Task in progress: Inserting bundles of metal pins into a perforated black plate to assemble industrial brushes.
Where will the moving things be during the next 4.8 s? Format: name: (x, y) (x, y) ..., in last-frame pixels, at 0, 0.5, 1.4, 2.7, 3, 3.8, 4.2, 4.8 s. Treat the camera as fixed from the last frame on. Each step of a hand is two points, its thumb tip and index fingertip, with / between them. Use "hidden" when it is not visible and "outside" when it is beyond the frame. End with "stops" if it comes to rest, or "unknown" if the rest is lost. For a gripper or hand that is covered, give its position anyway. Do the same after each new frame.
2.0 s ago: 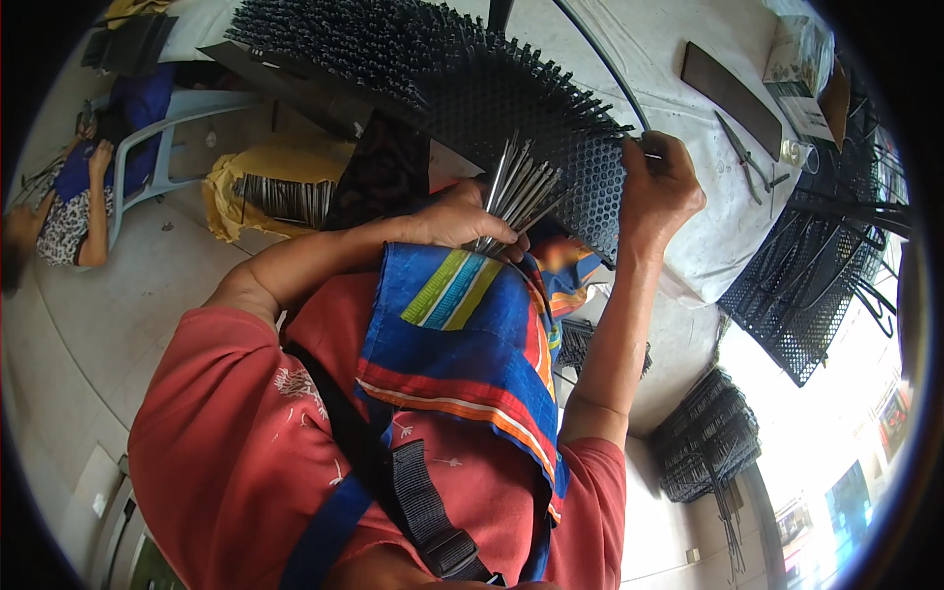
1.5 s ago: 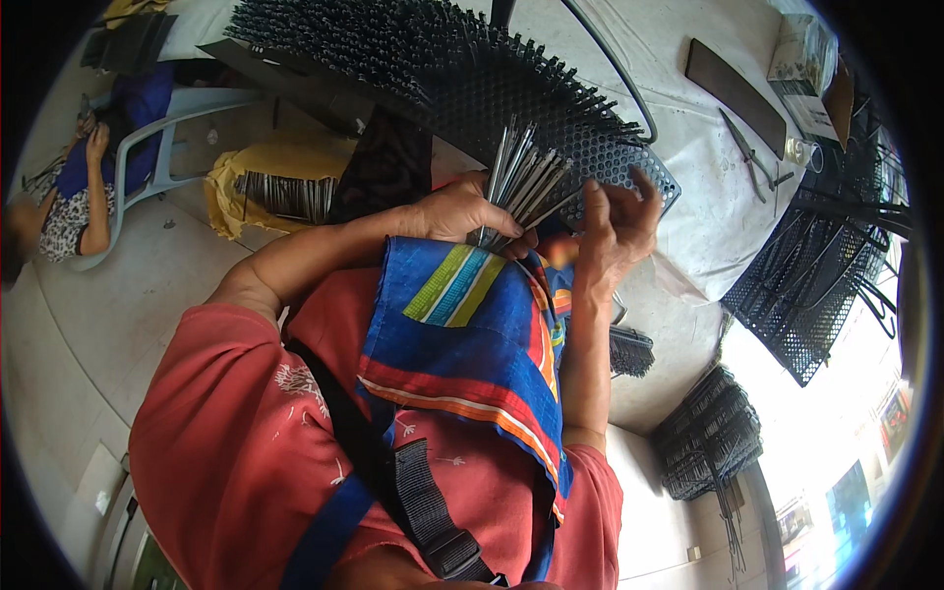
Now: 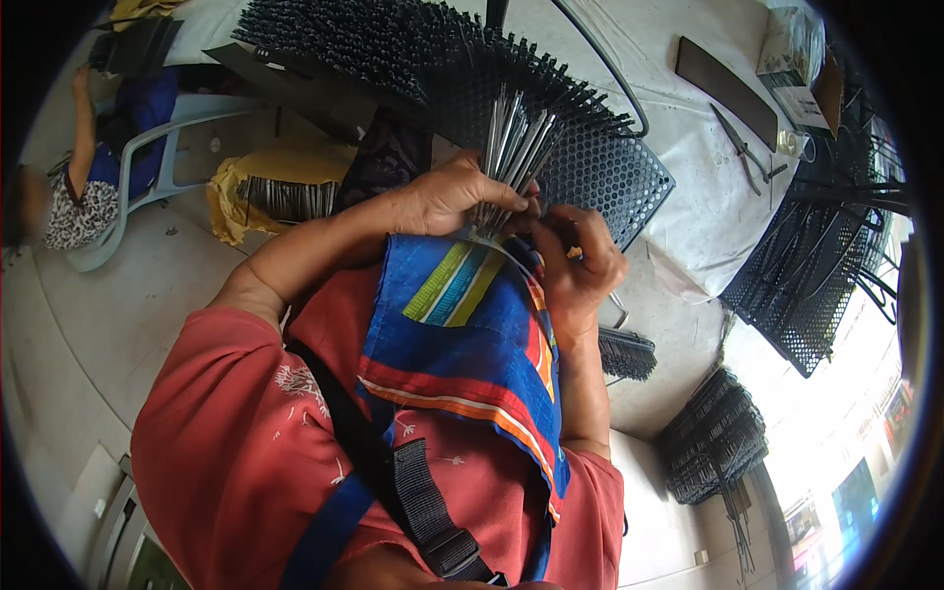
bundle of metal pins: (509, 159) (497, 155) (488, 177) (498, 180) (502, 179) (524, 179) stops
few metal pins: hidden hidden hidden hidden (526, 218) (657, 180) (658, 163) (637, 148)
left hand: (524, 204)/(534, 186) (516, 183)/(523, 183) (494, 217)/(506, 208) (474, 210)/(477, 204) (499, 218)/(508, 209) (527, 213)/(537, 204) (534, 214)/(549, 201) (530, 216)/(546, 207)
right hand: (529, 228)/(538, 212) (563, 206)/(573, 196) (531, 214)/(533, 209) (510, 220)/(513, 216) (550, 198)/(550, 196) (692, 202)/(694, 196) (684, 187)/(690, 180) (640, 162)/(650, 161)

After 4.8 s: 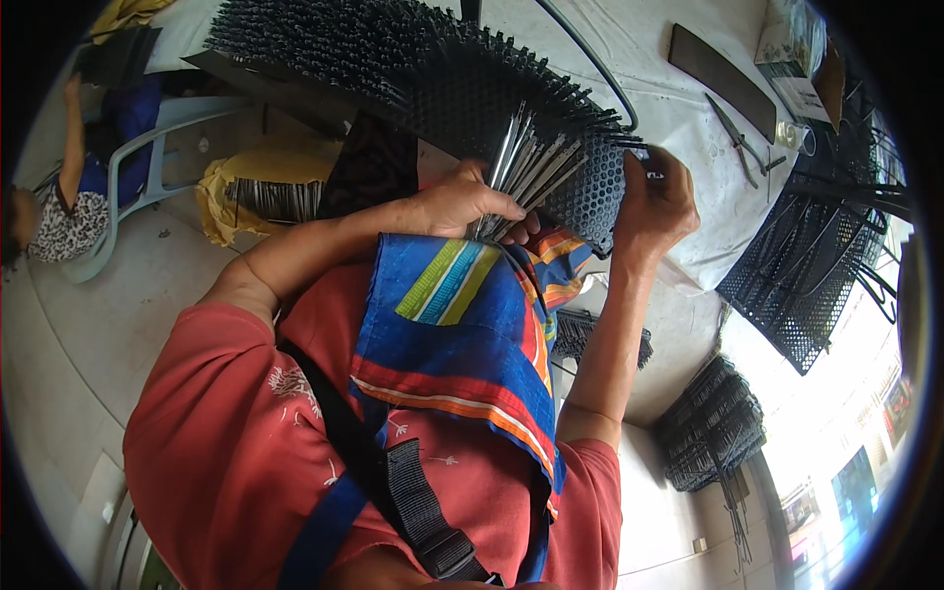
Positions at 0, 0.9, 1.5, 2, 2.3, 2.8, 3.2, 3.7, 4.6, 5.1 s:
bundle of metal pins: (521, 177) (516, 170) (517, 167) (517, 163) (512, 164) (501, 176) (507, 181) (515, 173) (523, 174) (525, 173)
few metal pins: hidden hidden hidden (575, 197) (565, 214) (547, 239) (544, 227) (631, 197) (636, 156) (640, 154)
left hand: (522, 213)/(539, 204) (534, 199)/(545, 200) (523, 194)/(534, 183) (524, 191)/(531, 182) (523, 205)/(531, 201) (505, 210)/(515, 207) (508, 217)/(517, 214) (523, 214)/(530, 206) (530, 213)/(532, 208) (533, 212)/(537, 207)
right hand: (634, 157)/(645, 156) (565, 221)/(565, 209) (529, 229)/(527, 210) (521, 226)/(525, 204) (549, 231)/(552, 221) (588, 213)/(586, 204) (581, 201)/(572, 196) (681, 216)/(676, 209) (661, 167)/(664, 161) (644, 165)/(659, 149)

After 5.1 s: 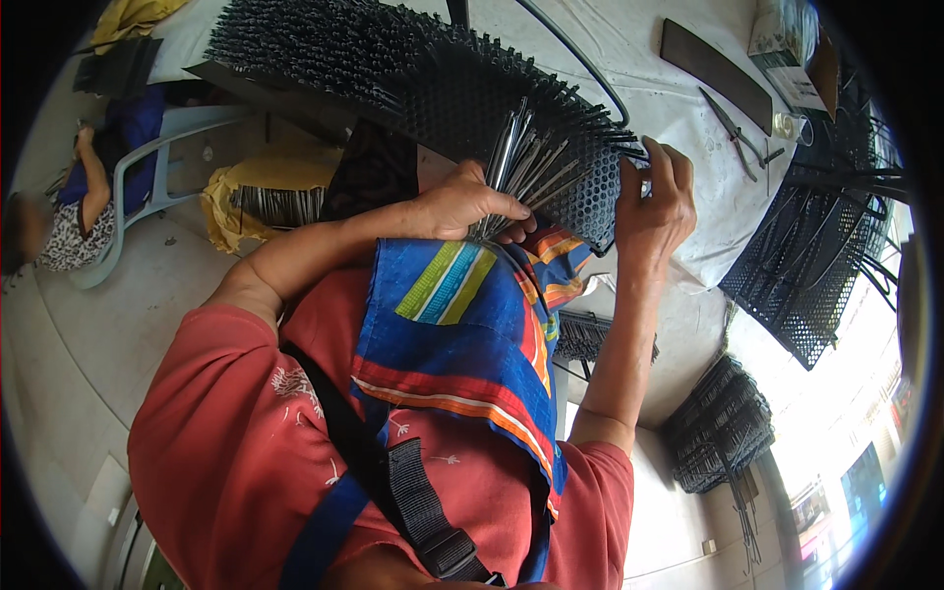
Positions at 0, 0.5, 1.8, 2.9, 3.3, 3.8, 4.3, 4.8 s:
bundle of metal pins: (518, 174) (519, 179) (519, 186) (515, 192) (511, 188) stops
few metal pins: hidden (553, 210) (546, 237) (642, 167) (635, 163) hidden hidden hidden
few metal pins: hidden hidden hidden hidden hidden (601, 204) (669, 189) (670, 188)
left hand: (527, 213)/(531, 208) (533, 234)/(546, 212) (526, 228)/(536, 215) (515, 229)/(524, 222) (514, 228)/(527, 218) (516, 228)/(525, 226) stops
right hand: (637, 161)/(651, 144) (568, 194)/(582, 196) (573, 211)/(572, 213) (650, 171)/(660, 167) (653, 175)/(665, 169) (646, 201)/(644, 196) (687, 206)/(696, 201) (686, 201)/(694, 197)

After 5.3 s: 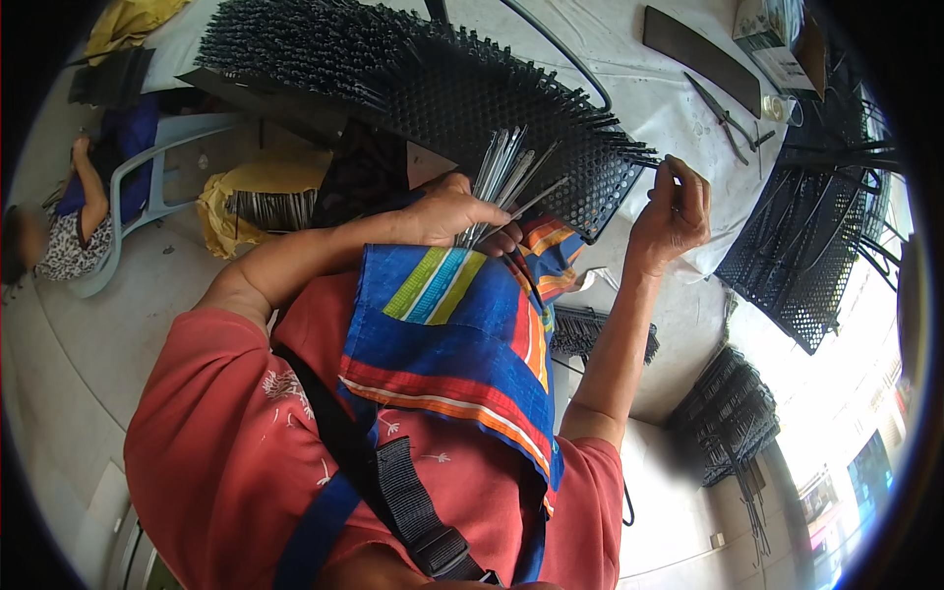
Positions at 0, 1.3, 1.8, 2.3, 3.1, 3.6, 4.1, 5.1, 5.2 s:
bundle of metal pins: (500, 186) (492, 174) (494, 173) (497, 171) (496, 147) (492, 146) (485, 152) (496, 166) (494, 168)
few metal pins: hidden hidden hidden hidden (541, 182) (506, 171) (495, 190) (565, 194) (579, 189)
left hand: (506, 217)/(514, 217) (501, 208)/(511, 206) (504, 204)/(512, 201) (508, 207)/(521, 202) (504, 195)/(515, 184) (500, 190)/(514, 181) (474, 211)/(513, 182) (500, 199)/(514, 196) (500, 199)/(514, 197)
right hand: (660, 166)/(668, 159) (641, 137)/(644, 135) (609, 110)/(616, 100) (563, 166)/(571, 167) (500, 219)/(493, 204) (550, 198)/(559, 180) (541, 196)/(543, 174) (606, 182)/(603, 182) (617, 181)/(615, 179)

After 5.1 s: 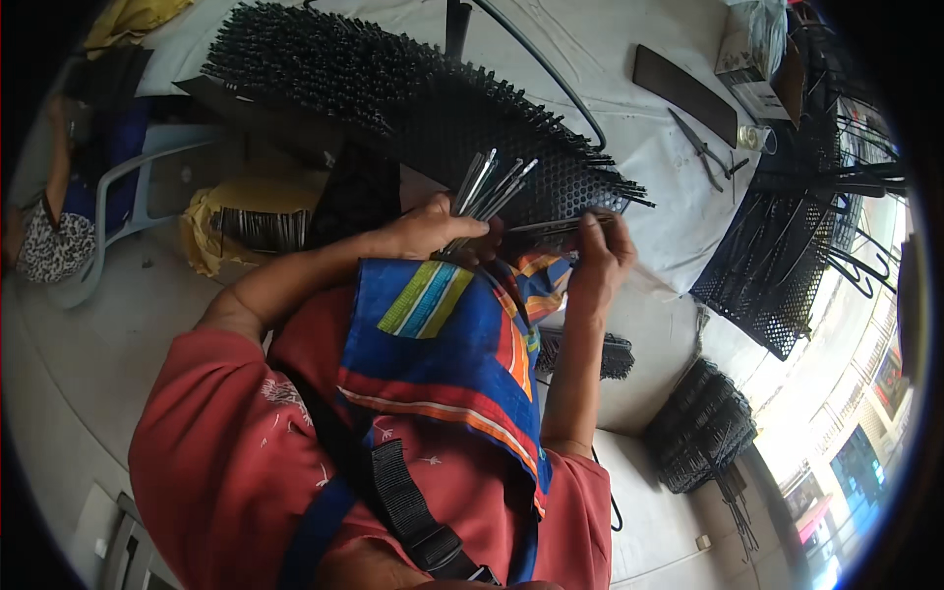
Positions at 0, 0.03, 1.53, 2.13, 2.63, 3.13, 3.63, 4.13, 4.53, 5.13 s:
few metal pins: hidden hidden hidden hidden hidden (491, 240) (556, 245) (638, 186) (620, 175) hidden
left hand: (487, 230)/(499, 226) (487, 229)/(499, 227) (500, 237)/(507, 249) (493, 231)/(503, 236) (485, 225)/(493, 227) (485, 224)/(495, 220) (480, 221)/(484, 226) (486, 228)/(492, 228) (484, 229)/(492, 229) (490, 244)/(503, 242)
right hand: (588, 215)/(585, 215) (598, 214)/(596, 212) (549, 192)/(551, 187) (514, 204)/(520, 204) (512, 212)/(528, 188) (516, 220)/(530, 200) (593, 228)/(608, 213) (643, 188)/(660, 189) (627, 181)/(638, 173) (509, 213)/(523, 191)

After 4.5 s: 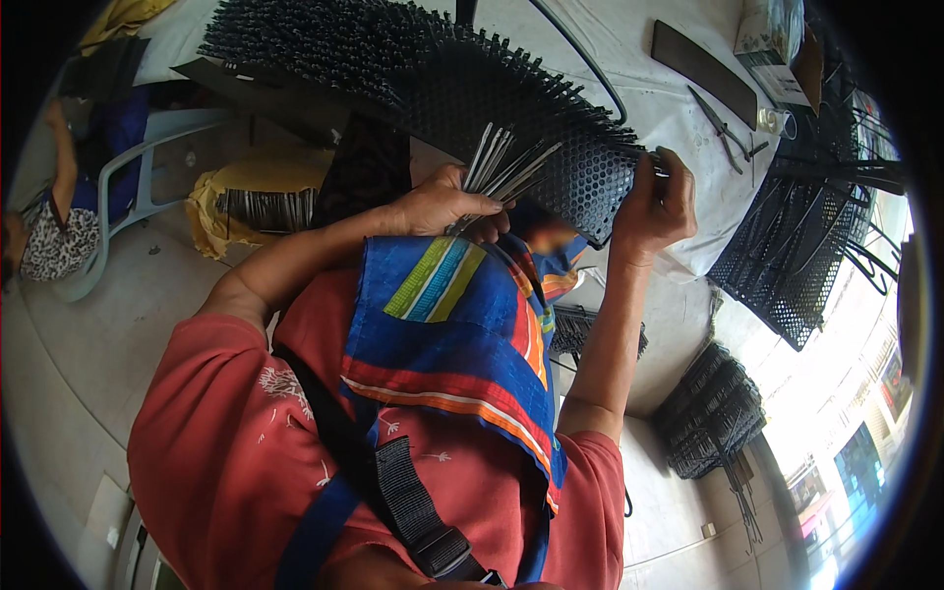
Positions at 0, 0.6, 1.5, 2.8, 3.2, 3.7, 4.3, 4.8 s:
left hand: (500, 206)/(508, 206) (507, 221)/(520, 219) (495, 202)/(505, 209) (487, 190)/(504, 207) (483, 186)/(499, 190) (496, 197)/(510, 190) (490, 232)/(498, 186) (494, 186)/(500, 186)
right hand: (650, 159)/(662, 151) (527, 189)/(541, 166) (529, 182)/(530, 177) (513, 188)/(515, 186) (511, 183)/(516, 174) (493, 172)/(495, 170) (503, 175)/(510, 168) (520, 186)/(529, 167)

